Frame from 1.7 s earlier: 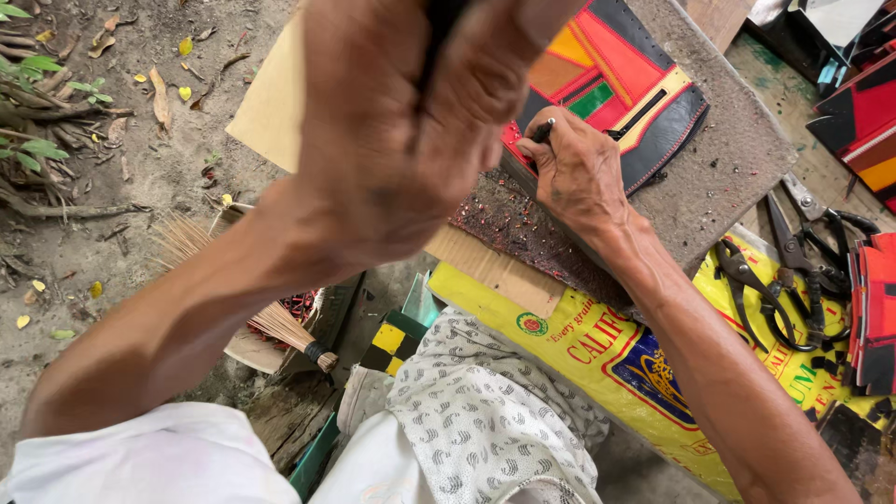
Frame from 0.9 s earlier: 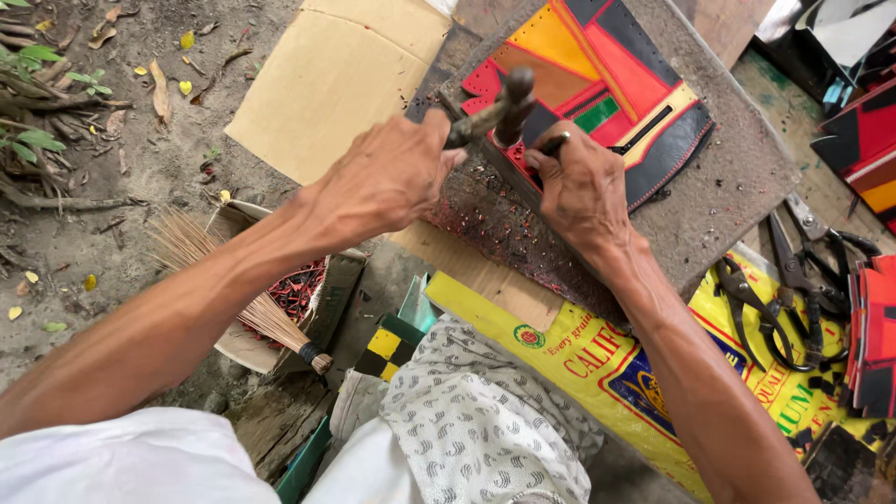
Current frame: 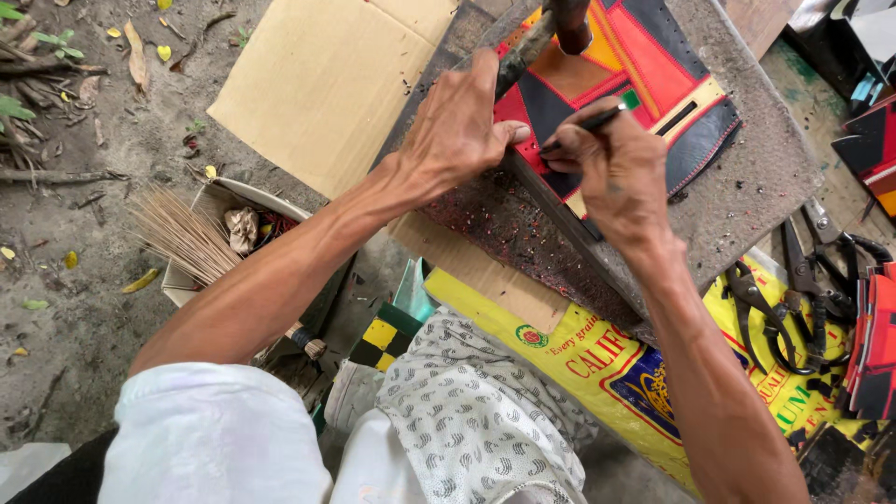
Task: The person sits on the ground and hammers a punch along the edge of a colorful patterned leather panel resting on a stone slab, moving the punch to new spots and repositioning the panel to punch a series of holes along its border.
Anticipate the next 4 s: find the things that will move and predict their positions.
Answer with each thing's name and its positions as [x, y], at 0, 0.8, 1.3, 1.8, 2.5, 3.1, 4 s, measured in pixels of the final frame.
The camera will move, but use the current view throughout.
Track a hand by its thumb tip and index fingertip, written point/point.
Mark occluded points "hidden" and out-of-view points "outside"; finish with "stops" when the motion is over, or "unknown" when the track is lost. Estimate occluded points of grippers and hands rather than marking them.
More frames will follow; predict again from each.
wooden-handled ball-peen hammer: [515, 59] [513, 37] [559, 33] [557, 23] outside [477, 111] [446, 21]
thin metal hole punch: [581, 127] [571, 126] [562, 122] [554, 126] [550, 122] [559, 122] [731, 152]
colorful patchwork leather panel with zipper: [616, 84] [615, 87] [617, 86] [617, 86] [612, 83] [609, 86] [584, 78]
left hand: [524, 125]/[483, 93] [512, 80]/[464, 79] [532, 88]/[498, 63] [544, 91]/[524, 44] [543, 53]/[507, 43] [474, 141]/[435, 139] [497, 52]/outside
right hand: [570, 125]/[570, 131] [546, 131]/[559, 139] [539, 129]/[556, 136] [534, 131]/[554, 133] [528, 132]/[551, 136] [534, 129]/[554, 128] [741, 133]/[735, 148]

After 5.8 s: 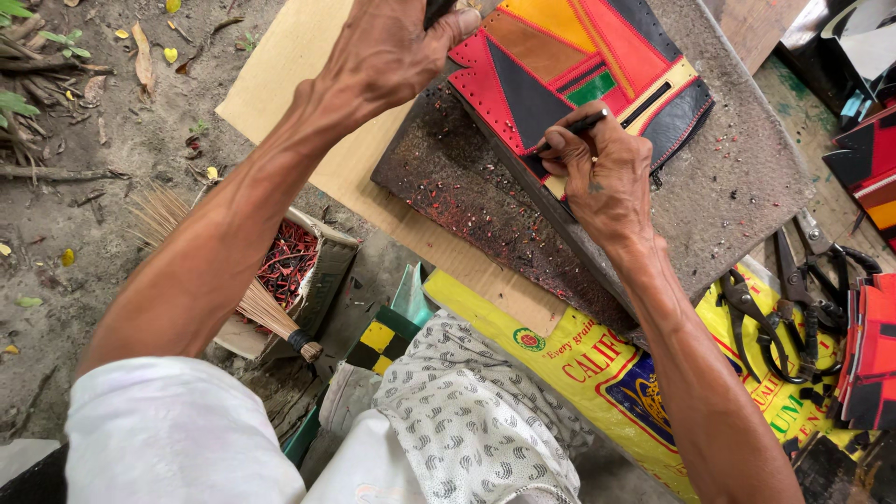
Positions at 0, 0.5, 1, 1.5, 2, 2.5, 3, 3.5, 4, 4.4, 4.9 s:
wooden-handled ball-peen hammer: [438, 10] [548, 65] [541, 98] [550, 27] [501, 86] [476, 116] [473, 118] [474, 119] [551, 100] [551, 36] [522, 35]
thin metal hole punch: [568, 130] [564, 127] [553, 126] [552, 122] [548, 123] [553, 123] [568, 133] [566, 134] [564, 130] [557, 134] [555, 132]
colorful patchwork leather panel with zipper: [581, 73] [596, 77] [583, 67] [601, 80] [593, 74] [581, 71] [581, 75] [582, 76] [581, 61] [600, 83] [596, 79]
left hand: [476, 16]/outside [535, 99]/[500, 72] [516, 124]/[477, 101] [541, 87]/[511, 61] [532, 20]/[501, 63] [468, 145]/[427, 146] [457, 154]/[416, 154] [455, 154]/[419, 152] [554, 121]/[510, 95] [531, 120]/[502, 90] [552, 89]/[494, 121]
right hand: [553, 128]/[557, 136] [541, 129]/[551, 135] [530, 131]/[547, 133] [531, 129]/[547, 133] [529, 130]/[547, 133] [534, 128]/[546, 127] [561, 130]/[563, 138] [554, 133]/[559, 142] [542, 130]/[552, 143] [535, 138]/[554, 143] [532, 138]/[552, 141]

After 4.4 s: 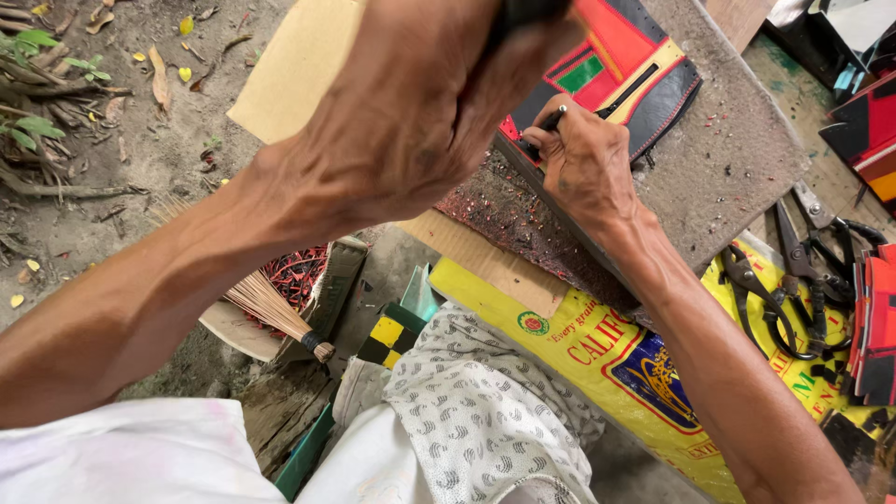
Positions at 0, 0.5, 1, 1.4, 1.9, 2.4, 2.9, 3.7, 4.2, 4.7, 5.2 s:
wooden-handled ball-peen hammer: [529, 14] [499, 11] [472, 109] [471, 112] [466, 114] [498, 69] [548, 35] [496, 95] [484, 118] [485, 118] [513, 91]
thin metal hole punch: [550, 120] [548, 119] [565, 115] [572, 124] [569, 125] [566, 128] [560, 128] [561, 124] [589, 138] stops
left hand: [515, 95]/[488, 70] [529, 59]/[480, 97] [459, 142]/[419, 145] [457, 144]/[417, 145] [451, 146]/[412, 142] [490, 107]/[461, 99] [535, 99]/[505, 74] [485, 131]/[439, 128] [471, 147]/[432, 148] [469, 149]/[429, 148] [501, 117]/[466, 109]
right hand: [530, 125]/[547, 129] [527, 126]/[546, 127] [550, 117]/[561, 128] [562, 123]/[562, 132] [558, 128]/[561, 135] [548, 131]/[557, 134] [544, 134]/[559, 132] [546, 138]/[556, 133] [578, 137]/[577, 145] [575, 139]/[573, 147] [573, 136]/[565, 150]

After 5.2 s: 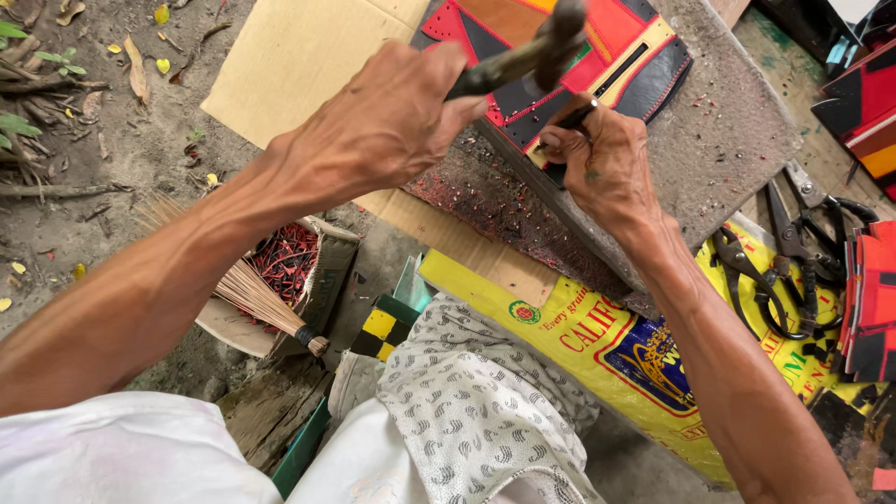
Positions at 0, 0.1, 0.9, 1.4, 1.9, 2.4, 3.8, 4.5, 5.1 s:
wooden-handled ball-peen hammer: [493, 73] [527, 30] [571, 39] [514, 86] [481, 113] [483, 116] [560, 70] [586, 72] [585, 77]
colorful patchwork leather panel with zipper: [567, 49] [564, 50] [597, 63] [598, 62] [559, 47] stops
left hand: [481, 101]/[445, 93] [518, 69]/[491, 49] [548, 85]/[517, 58] [555, 47]/[537, 35] [470, 145]/[431, 150] [464, 151]/[425, 151] [563, 107]/[518, 94] [552, 124]/[509, 110] [551, 135]/[499, 114]
right hand: [559, 119]/[552, 134] [557, 120]/[553, 136] [548, 122]/[552, 136] [543, 126]/[551, 134] [548, 128]/[558, 130] [567, 129]/[567, 138] [561, 132]/[557, 138] [555, 135]/[560, 142] [553, 141]/[557, 141]

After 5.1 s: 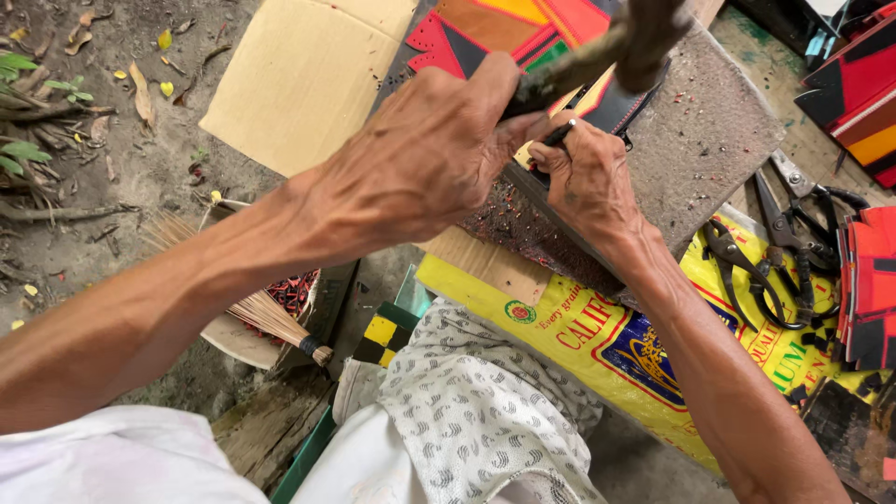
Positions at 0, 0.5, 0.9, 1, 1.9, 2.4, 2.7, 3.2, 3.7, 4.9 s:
wooden-handled ball-peen hammer: [560, 76] [558, 17] [483, 89] [489, 72] hidden hidden hidden [506, 72] [573, 23] [477, 112]
thin metal hole punch: [556, 136] [550, 134] [563, 128] [589, 120] [584, 111] [561, 136] [559, 136] [555, 128] [553, 123] [547, 127]
colorful patchwork leather panel with zipper: [539, 45] [587, 56] [546, 54] [540, 58] hidden hidden hidden [527, 37] [609, 69] [523, 39]
left hand: [531, 133]/[480, 116] [539, 91]/[515, 77] [485, 124]/[457, 126] [485, 102]/[460, 96] unknown
right hand: [541, 141]/[545, 141] [534, 142]/[539, 141] [545, 129]/[555, 135] [583, 112]/[582, 133] [570, 106]/[568, 113] [548, 133]/[549, 138] [546, 134]/[548, 143] [535, 130]/[537, 136] [537, 130]/[538, 133] [530, 135]/[538, 134]

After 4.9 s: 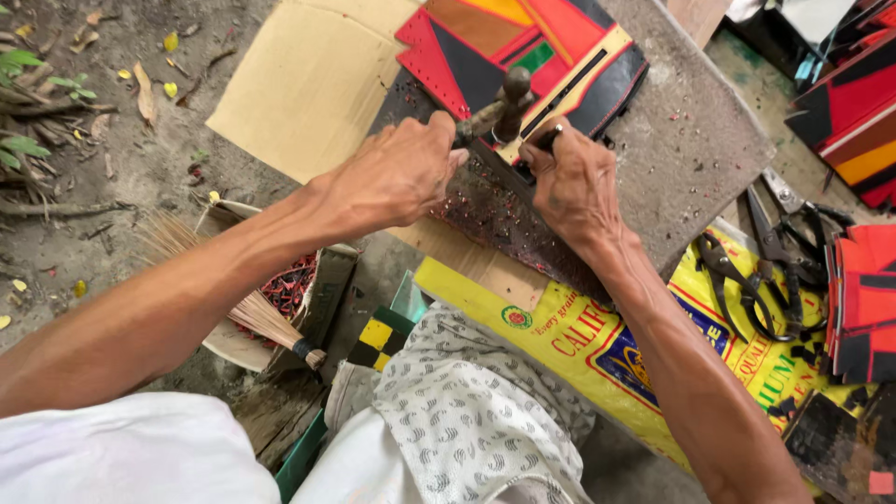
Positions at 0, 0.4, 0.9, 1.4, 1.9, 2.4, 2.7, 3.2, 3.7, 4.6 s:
wooden-handled ball-peen hammer: [479, 122] [484, 123] [483, 123] [484, 124] [533, 83] [559, 114] [541, 123] [533, 110] [470, 149] [388, 60]
thin metal hole punch: [546, 139] [556, 130] [565, 140] [560, 152] [558, 153] [561, 150] [554, 150] [553, 150] [644, 137] [600, 186]
colorful patchwork leather panel with zipper: [525, 53] [524, 54] [524, 54] [524, 54] [529, 57] [525, 54] [526, 55] [525, 55] [524, 58] [539, 65]
left hand: [466, 153]/[430, 151] [463, 160]/[429, 152] [466, 160]/[432, 146] [464, 168]/[432, 150] [518, 129]/[476, 121] [550, 151]/[497, 134] [520, 158]/[473, 142] [507, 144]/[468, 132] [455, 183]/[424, 186] [427, 64]/[411, 60]
right hand: [529, 145]/[537, 145] [541, 131]/[545, 133] [557, 140]/[554, 146] [545, 155]/[552, 156] [538, 156]/[551, 157] [546, 153]/[552, 153] [535, 151]/[554, 159] [537, 155]/[541, 155] [651, 111]/[629, 130] [563, 199]/[586, 169]

